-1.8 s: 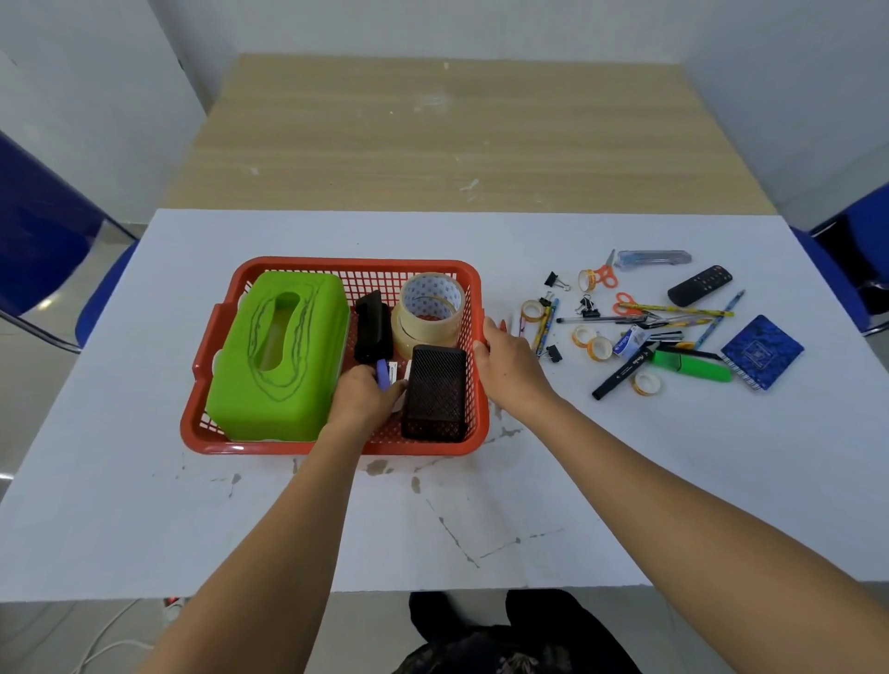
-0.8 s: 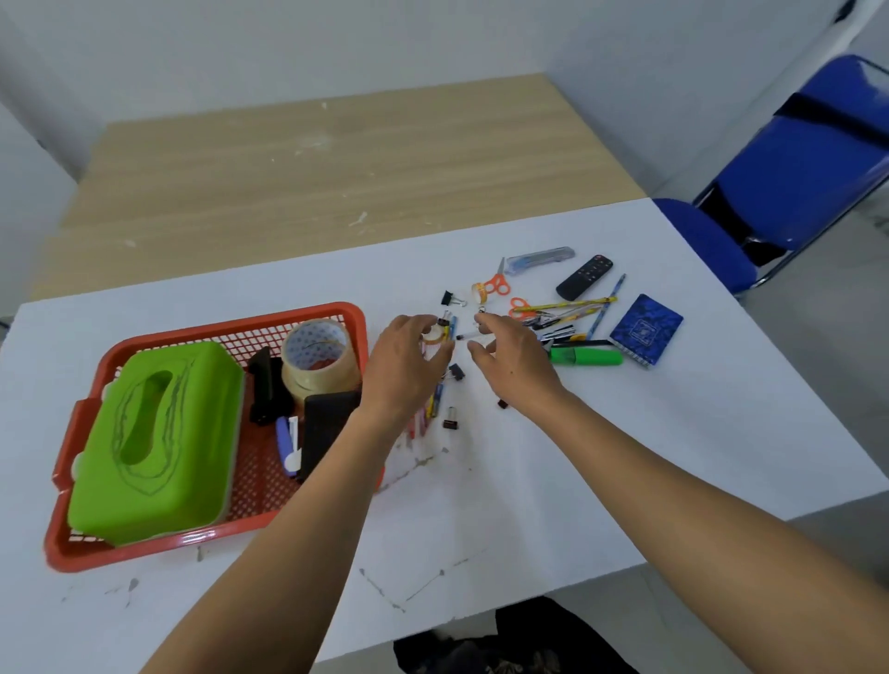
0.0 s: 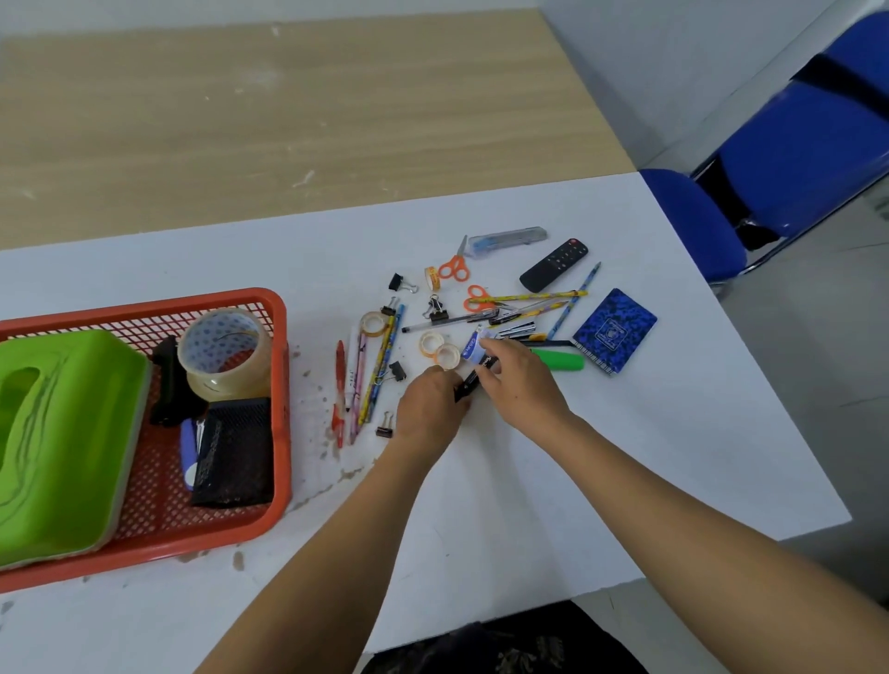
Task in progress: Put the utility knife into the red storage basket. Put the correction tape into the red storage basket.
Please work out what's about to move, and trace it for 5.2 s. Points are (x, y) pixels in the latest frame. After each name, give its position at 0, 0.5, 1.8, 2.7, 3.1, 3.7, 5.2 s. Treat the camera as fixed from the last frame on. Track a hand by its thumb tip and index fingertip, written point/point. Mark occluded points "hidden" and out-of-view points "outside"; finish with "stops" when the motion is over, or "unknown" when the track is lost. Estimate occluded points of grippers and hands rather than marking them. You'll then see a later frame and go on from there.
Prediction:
black marker: (472, 379) (397, 340) hidden (150, 481) stops
black binder clip: (385, 428) (385, 428) (385, 428) (385, 428) (365, 406) (327, 365) hidden
left hand: (465, 394)/(457, 395) (405, 363)/(400, 364) (122, 487)/(136, 475) (374, 414)/(371, 402) (387, 424)/(384, 424) (333, 367)/(329, 352) (324, 364)/(321, 346)
right hand: (478, 364)/(482, 340) (436, 334)/(434, 311) (265, 403)/(285, 375) (389, 370)/(391, 344) (406, 381)/(409, 354) (378, 351)/(372, 333) (354, 373)/(361, 351)

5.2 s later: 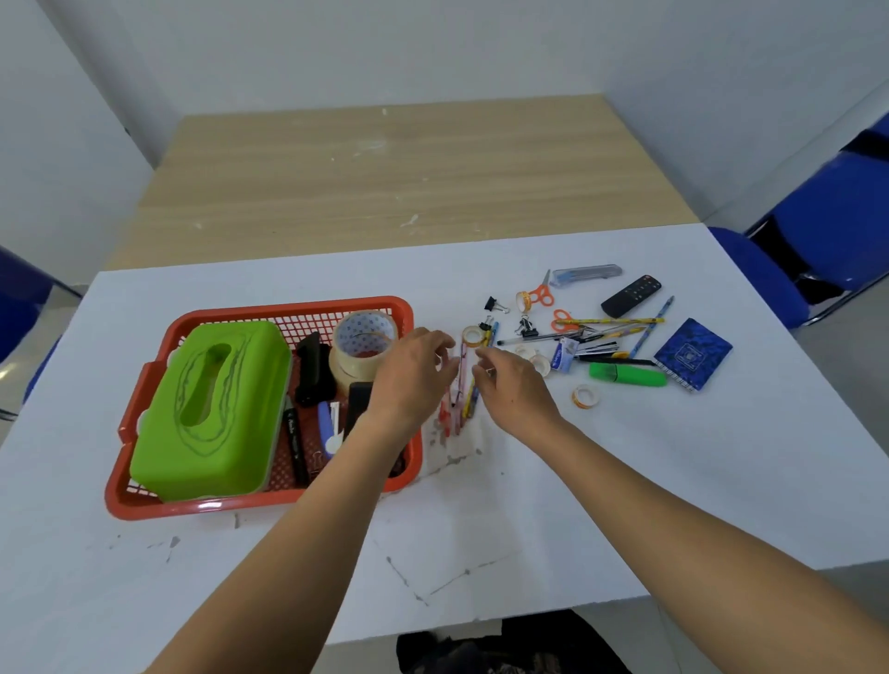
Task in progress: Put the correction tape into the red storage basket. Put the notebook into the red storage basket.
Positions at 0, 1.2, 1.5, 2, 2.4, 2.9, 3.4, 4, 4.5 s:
black binder clip: hidden (484, 331) (422, 332) (375, 370) (341, 399) (300, 433) (300, 433) (300, 433) hidden
small tape roll: (539, 366) (539, 366) (539, 366) (539, 366) (539, 366) (539, 366) (538, 366) (528, 355) (408, 310)
left hand: (457, 352)/(452, 339) (493, 332)/(483, 317) (434, 332)/(416, 312) (315, 421)/(308, 418) (343, 383)/(332, 374) (480, 353)/(475, 335) (546, 372)/(537, 350) (540, 361)/(526, 336) (420, 311)/(401, 290)
right hand: (475, 363)/(476, 349) (505, 364)/(499, 350) (441, 362)/(439, 347) (404, 387)/(415, 366) (401, 390)/(403, 382) (484, 368)/(488, 351) (559, 366)/(563, 346) (556, 359)/(556, 340) (445, 350)/(440, 332)

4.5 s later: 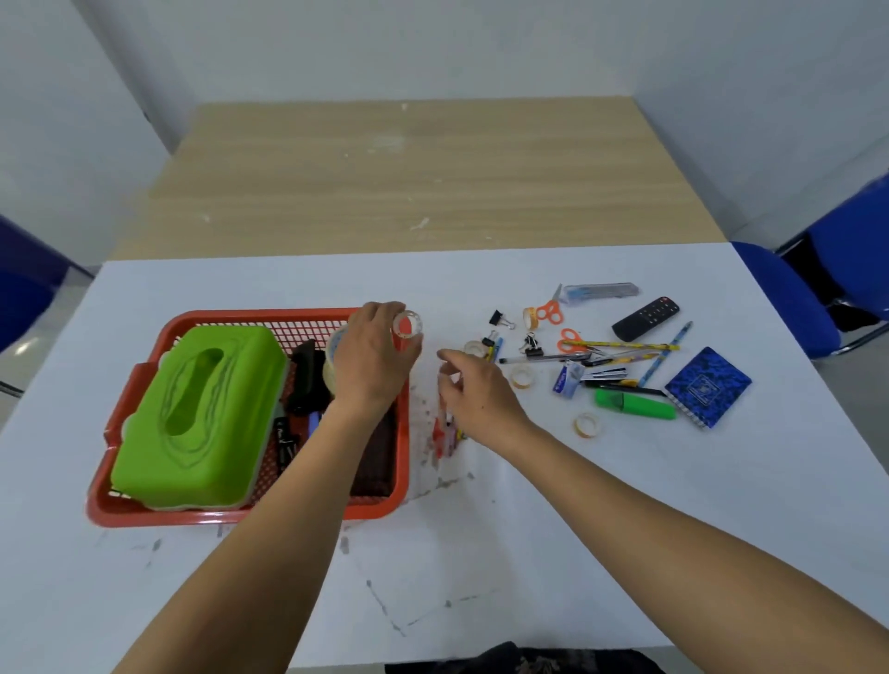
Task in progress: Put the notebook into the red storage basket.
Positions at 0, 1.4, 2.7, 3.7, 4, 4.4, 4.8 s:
blue spiral notebook: (707, 386) (707, 386) (709, 364) (522, 340) (438, 345) (316, 367) (291, 412)
left hand: (417, 328)/(400, 305) (577, 364)/(572, 331) (625, 381)/(620, 350) (534, 380)/(506, 296) (459, 379)/(435, 314) (348, 389)/(310, 343) (328, 422)/(289, 407)
right hand: (441, 371)/(438, 350) (614, 364)/(632, 356) (715, 399)/(711, 393) (538, 323)/(534, 330) (462, 307)/(457, 300) (394, 378)/(398, 364) (397, 398)/(401, 352)

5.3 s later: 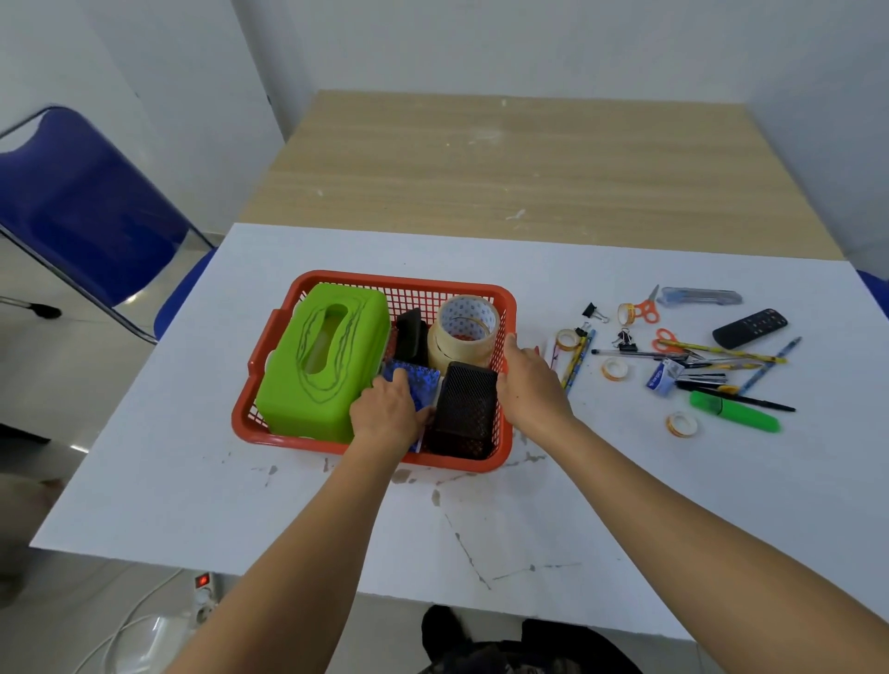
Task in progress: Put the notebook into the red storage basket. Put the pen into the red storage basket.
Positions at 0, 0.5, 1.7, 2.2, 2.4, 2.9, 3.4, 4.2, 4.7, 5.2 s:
red pen: (535, 384) (535, 384) (535, 384) (542, 384) (551, 381) (579, 349) (559, 330) (404, 356) (417, 367) (417, 367)
left hand: (431, 402)/(397, 381) (429, 405)/(408, 382) (535, 363)/(522, 334) (527, 375)/(511, 342) (526, 373)/(514, 342) (555, 351)/(566, 330) (545, 335)/(541, 333) (399, 386)/(392, 378) (527, 334)/(522, 315) (540, 352)/(543, 330)
right hand: (501, 366)/(509, 324) (502, 369)/(511, 328) (540, 380)/(545, 373) (536, 391)/(548, 401) (543, 391)/(564, 405) (579, 358)/(584, 356) (566, 334)/(563, 318) (531, 361)/(534, 347) (570, 375)/(574, 372) (570, 390)/(566, 395)

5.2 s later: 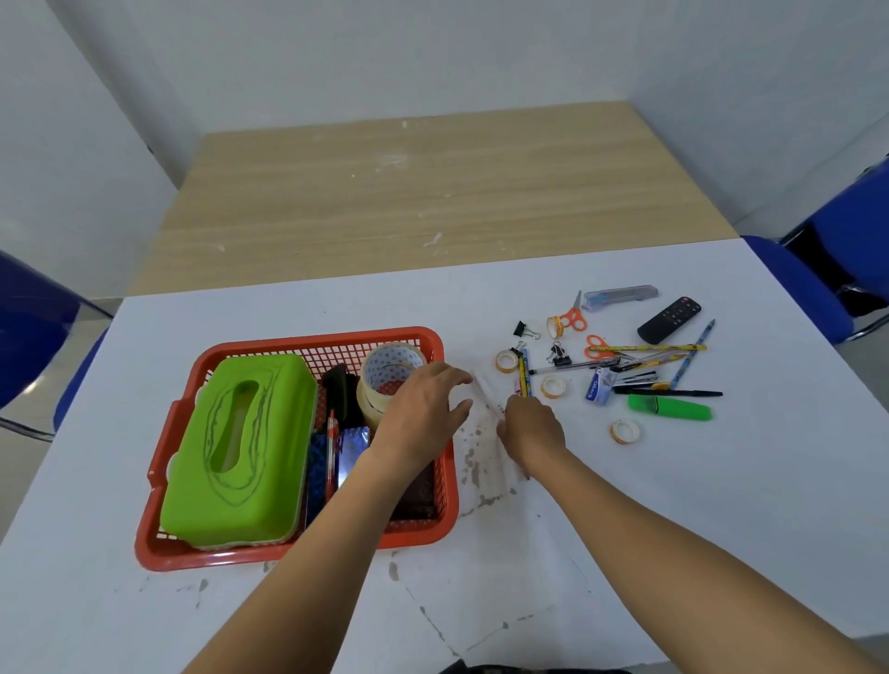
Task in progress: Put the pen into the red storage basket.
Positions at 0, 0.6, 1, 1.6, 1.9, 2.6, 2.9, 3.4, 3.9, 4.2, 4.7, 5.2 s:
white marker: (489, 396) (503, 387) (427, 376) (341, 457) (341, 463) (342, 474) stops
blue patterned pencil: (526, 375) (526, 375) (526, 375) (526, 375) (526, 375) (526, 375) (534, 397) (542, 368) (501, 365) (422, 366) (338, 439) (348, 443)
left hand: (471, 395)/(471, 370) (471, 390)/(480, 374) (425, 384)/(418, 377) (357, 470)/(342, 466) (366, 428)/(356, 422) (514, 407)/(509, 391) (509, 409)/(505, 395) (508, 386)/(501, 370) (501, 367)/(494, 360) (430, 362)/(426, 356) (346, 449)/(340, 433) (374, 422)/(365, 425)
right hand: (513, 419)/(510, 425) (513, 380)/(512, 373) (477, 381)/(481, 359) (442, 398)/(441, 403) (474, 399)/(475, 389) (541, 429)/(550, 438) (524, 438)/(533, 453) (529, 414)/(543, 423) (497, 421)/(513, 422) (432, 433)/(450, 410) (440, 439)/(449, 394) (443, 433)/(450, 401)

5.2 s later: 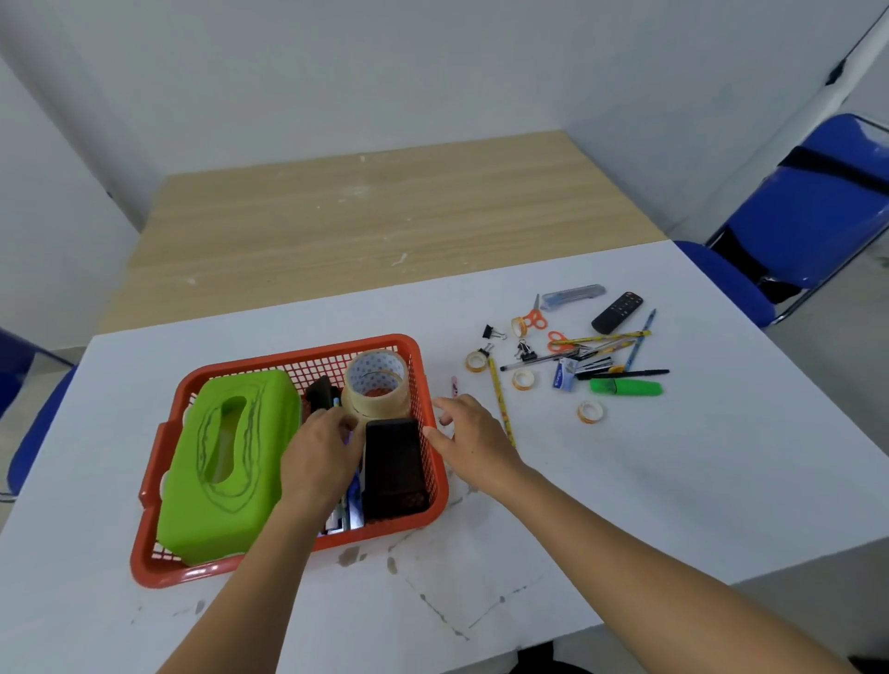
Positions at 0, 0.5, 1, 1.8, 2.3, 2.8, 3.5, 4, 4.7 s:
green highlighter: (625, 386) (625, 386) (616, 386) (568, 370) (463, 379) (331, 418) (307, 430) (300, 454) (300, 454)
left hand: (362, 421)/(354, 426) (535, 372)/(519, 346) (574, 386)/(561, 362) (563, 382)/(556, 349) (456, 387)/(455, 353) (338, 438)/(317, 433) (334, 448)/(322, 458) (458, 368)/(441, 353) (557, 361)/(539, 344)
right hand: (427, 423)/(431, 396) (536, 373)/(538, 356) (626, 388)/(617, 372) (579, 377)/(574, 356) (462, 385)/(459, 357) (415, 394)/(426, 394) (419, 396)/(427, 394) (484, 368)/(489, 353) (605, 359)/(597, 347)

